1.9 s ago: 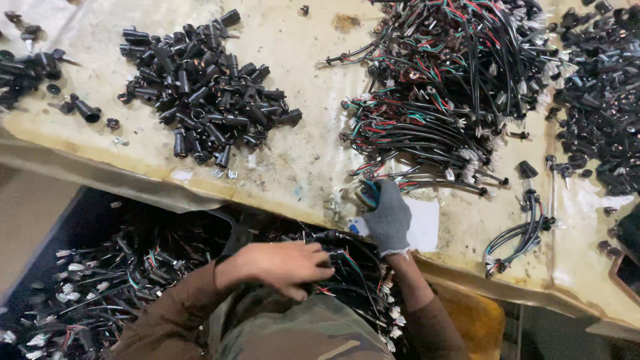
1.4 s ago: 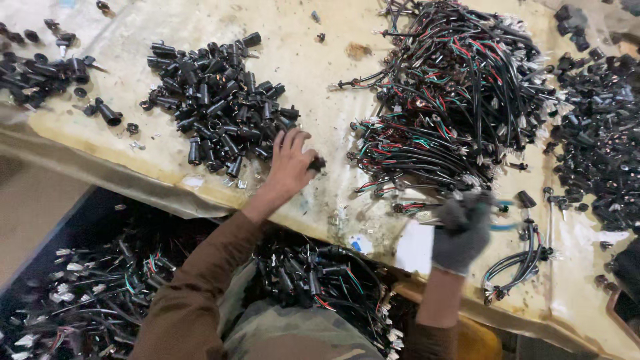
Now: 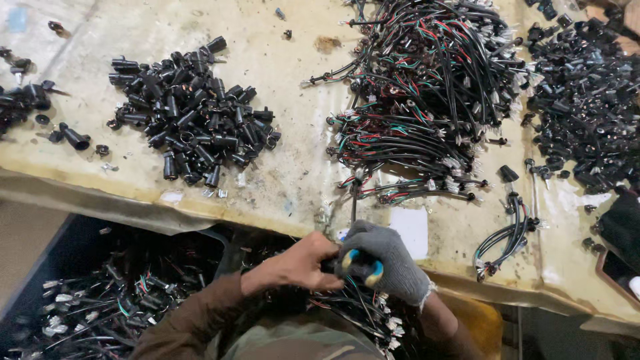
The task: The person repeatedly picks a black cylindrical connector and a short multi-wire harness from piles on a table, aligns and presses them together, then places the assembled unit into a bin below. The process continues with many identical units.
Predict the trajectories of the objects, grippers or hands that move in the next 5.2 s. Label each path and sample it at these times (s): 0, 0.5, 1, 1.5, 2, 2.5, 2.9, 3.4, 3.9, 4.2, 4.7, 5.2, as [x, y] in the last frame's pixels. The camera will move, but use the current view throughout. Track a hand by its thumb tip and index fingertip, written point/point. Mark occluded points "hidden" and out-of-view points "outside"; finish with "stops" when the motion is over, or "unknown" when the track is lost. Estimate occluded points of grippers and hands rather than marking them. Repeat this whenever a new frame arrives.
blue-handled pliers: [363, 266] [440, 277] [428, 286] [370, 182] [373, 204] [395, 216] [355, 222] [352, 219] [348, 213] [357, 213] [364, 268] [436, 278]
black cylindrical connector: [331, 264] [347, 286] [353, 284] [324, 269] [327, 267] hidden hidden hidden hidden hidden hidden hidden
short multi-wire harness: [355, 207] [357, 231] [365, 230] [348, 265] hidden hidden hidden hidden hidden hidden hidden hidden
black cylindrical connector: hidden hidden hidden hidden hidden hidden hidden [267, 99] [291, 132] [312, 204] [331, 265] [341, 279]
short multi-wire harness: hidden hidden hidden hidden hidden hidden [407, 191] [403, 194] [404, 195] [402, 194] [350, 207] [349, 227]
left hand: [340, 285]/[340, 269] [355, 296]/[350, 282] [364, 301]/[367, 280] [300, 321]/[329, 294] [275, 143]/[276, 135] [282, 138]/[282, 138] [300, 146]/[296, 139] [277, 108]/[280, 100] [285, 126]/[296, 116] [305, 188]/[316, 199] [341, 288]/[338, 273] [348, 290]/[344, 274]
right hand: [344, 272]/[347, 258] [435, 290]/[409, 280] [416, 296]/[400, 294] [363, 186]/[376, 180] [360, 208]/[370, 195] [383, 208]/[388, 197] [345, 229]/[354, 209] [343, 228]/[351, 209] [346, 219]/[357, 211] [347, 218]/[358, 213] [345, 279]/[351, 260] [429, 293]/[404, 283]

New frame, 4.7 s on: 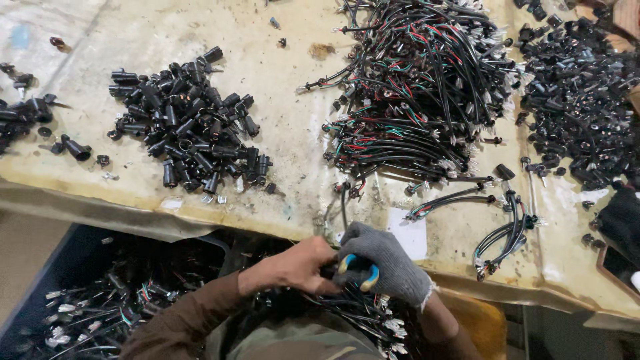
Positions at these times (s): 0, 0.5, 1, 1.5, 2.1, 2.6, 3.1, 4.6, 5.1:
blue-handled pliers: [360, 270] [429, 276] [410, 284] [415, 216] [438, 183] [354, 214] [343, 224] [424, 280] [447, 273]
black cylindrical connector: [329, 269] [339, 282] [343, 284] [321, 270] [326, 269] hidden hidden hidden hidden
short multi-wire harness: [344, 210] [344, 229] [355, 230] [351, 262] hidden hidden hidden hidden hidden
black cylindrical connector: [252, 160] [252, 160] [252, 160] [252, 160] [252, 152] [278, 163] [314, 225] [343, 307] [308, 297]
short multi-wire harness: hidden hidden hidden [449, 189] [403, 210] [406, 190] [393, 192] [364, 246] [356, 283]
left hand: [339, 291]/[336, 276] [346, 293]/[342, 276] [353, 303]/[348, 286] [300, 321]/[332, 295] [273, 172]/[267, 149] [287, 180]/[278, 160] [305, 222]/[321, 227] [356, 327]/[350, 308] [318, 316]/[332, 301]
right hand: [342, 281]/[347, 262] [423, 291]/[399, 282] [397, 295]/[382, 289] [414, 225]/[410, 203] [414, 187]/[422, 178] [347, 220]/[356, 210] [346, 236]/[341, 209] [424, 297]/[397, 297] [411, 263]/[408, 258]

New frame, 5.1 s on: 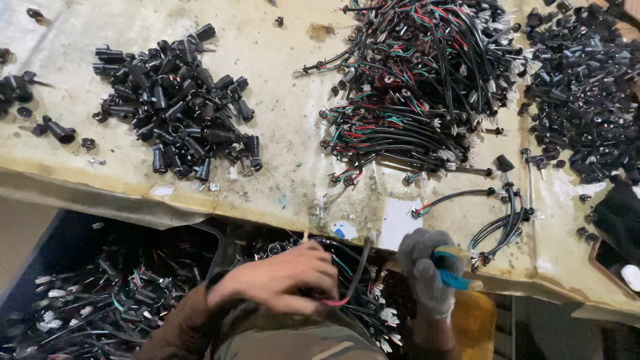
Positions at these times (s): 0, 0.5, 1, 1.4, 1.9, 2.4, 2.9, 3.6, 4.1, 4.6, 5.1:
blue-handled pliers: [453, 268] [387, 155] [349, 201] [354, 202] [384, 190] [358, 246] [360, 251] [420, 282] [363, 209] [330, 207] [346, 205]
black cylindrical connector: [253, 149] [253, 149] [278, 150] [317, 170] [309, 215] [326, 257] [323, 256] [338, 294] [308, 266] hidden hidden
short multi-wire harness: hidden hidden [374, 166] [375, 166] [373, 170] [370, 272] [348, 278] [359, 253] [340, 267] hidden hidden
black cylindrical connector: hidden hidden hidden hidden hidden hidden hidden hidden hidden [240, 145] [319, 208]
short multi-wire harness: hidden hidden hidden hidden hidden hidden hidden hidden hidden [373, 180] [384, 171]
left hand: [318, 305]/[332, 291] [302, 274]/[320, 248] [284, 157]/[286, 139] [313, 169]/[317, 151] [309, 202]/[319, 208] [331, 270]/[332, 251] [331, 274]/[323, 257] [353, 306]/[345, 289] [297, 307]/[328, 269] [243, 154]/[239, 137] [316, 201]/[328, 209]
right hand: [416, 256]/[412, 250] [361, 159]/[362, 151] [348, 213]/[345, 188] [354, 204]/[353, 191] [367, 193]/[375, 191] [329, 257]/[335, 237] [330, 251]/[340, 240] [410, 285]/[388, 290] [362, 207]/[362, 193] [332, 221]/[330, 191] [343, 216]/[348, 198]

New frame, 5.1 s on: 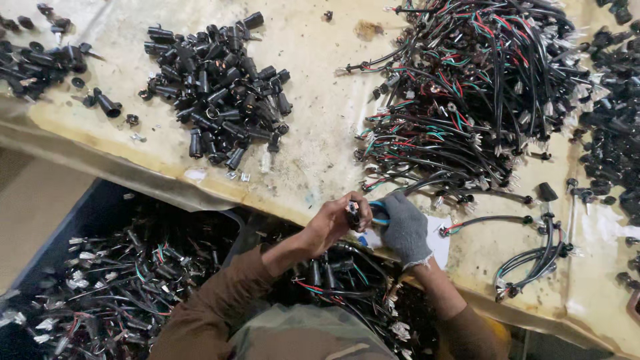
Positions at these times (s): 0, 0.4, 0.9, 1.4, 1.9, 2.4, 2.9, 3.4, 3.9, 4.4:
blue-handled pliers: [378, 213] [472, 273] [395, 265] [441, 315] [373, 194] [348, 207] [358, 200] [427, 244] [366, 245] [376, 246]
black cylindrical connector: [353, 213] [352, 231] [350, 257] [363, 287] hidden hidden hidden hidden hidden hidden
short multi-wire harness: [422, 184] [449, 191] [382, 209] [383, 228] [366, 264] hidden hidden hidden hidden hidden
black cylindrical connector: hidden hidden hidden hidden hidden [258, 144] [331, 208] [328, 213] [336, 222] [342, 220]
short multi-wire harness: hidden hidden hidden hidden hidden hidden [410, 183] [405, 167] [379, 207] [380, 206]
left hand: [352, 206]/[362, 215] [359, 247]/[364, 234] [359, 273]/[358, 256] [376, 303]/[376, 283] [314, 276]/[336, 240] [263, 155]/[252, 140] [345, 234]/[341, 212] [327, 207]/[335, 215] [336, 213]/[343, 219] [334, 215]/[348, 219]
right hand: [373, 223]/[381, 206] [399, 240]/[416, 230] [370, 259]/[383, 252] [423, 317]/[404, 309] [381, 181]/[384, 170] [344, 215]/[352, 201] [359, 204]/[362, 194] [384, 236]/[396, 229] [340, 236]/[346, 234] [353, 233]/[354, 228]

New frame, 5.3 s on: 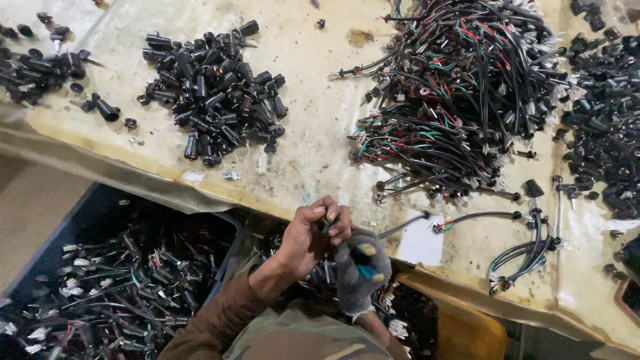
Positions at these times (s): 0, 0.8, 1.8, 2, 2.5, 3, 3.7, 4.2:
blue-handled pliers: [367, 263] [433, 268] [439, 301] [457, 247] [412, 169] [374, 209] [396, 251] [374, 259]
black cylindrical connector: [325, 224] [351, 234] [357, 298] [353, 269] hidden hidden hidden hidden
short multi-wire harness: [398, 227] [425, 195] [382, 243] [375, 234] [341, 276] hidden hidden hidden
black cylindrical connector: hidden hidden hidden hidden hidden [303, 114] [299, 119] [307, 178]
short multi-wire harness: hidden hidden hidden hidden hidden [452, 151] [358, 208] [366, 214]
left hand: [323, 210]/[327, 218] [365, 253]/[370, 237] [371, 309]/[369, 291] [350, 291]/[361, 272] [322, 145]/[324, 117] [310, 126]/[302, 109] [313, 121]/[309, 116] [307, 160]/[314, 164]
right hand: [345, 242]/[347, 242] [388, 252]/[395, 244] [424, 300]/[401, 302] [435, 251]/[418, 253] [407, 170]/[404, 159] [366, 211]/[367, 199] [377, 264]/[365, 256] [345, 257]/[343, 248]

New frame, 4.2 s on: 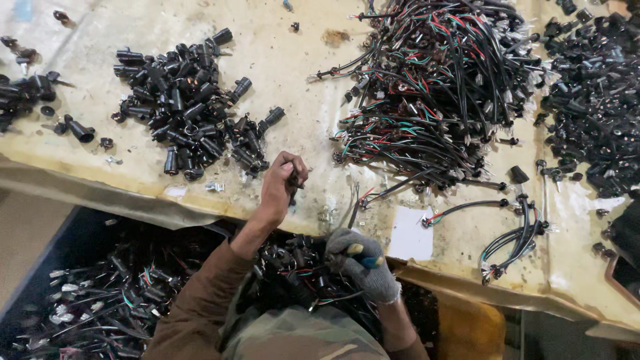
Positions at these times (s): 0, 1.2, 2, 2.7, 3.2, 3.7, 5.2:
blue-handled pliers: [364, 256] [358, 266] [371, 267] [376, 199] [365, 206] [366, 202] [373, 243]
black cylindrical connector: [293, 180] [337, 252] [344, 253] [297, 214] [312, 209] hidden hidden
short multi-wire harness: [354, 212] [388, 197] [366, 290] [347, 241] [347, 241] hidden hidden
black cylindrical connector: hidden hidden hidden [289, 162] [320, 186] [335, 231] [335, 251]
short multi-wire harness: [390, 189] [390, 189] [390, 189] [390, 189] [412, 192] [412, 193] [350, 232]
left hand: [291, 162]/[299, 165] [340, 263]/[337, 245] [349, 266]/[347, 248] [304, 220]/[319, 201] [325, 194]/[325, 173] [329, 240]/[345, 231] [347, 272]/[344, 255]
right hand: [336, 257]/[333, 248] [358, 274]/[350, 249] [356, 261]/[360, 246] [378, 203]/[379, 189] [355, 210]/[359, 201] [359, 209]/[369, 199] [346, 256]/[349, 245]

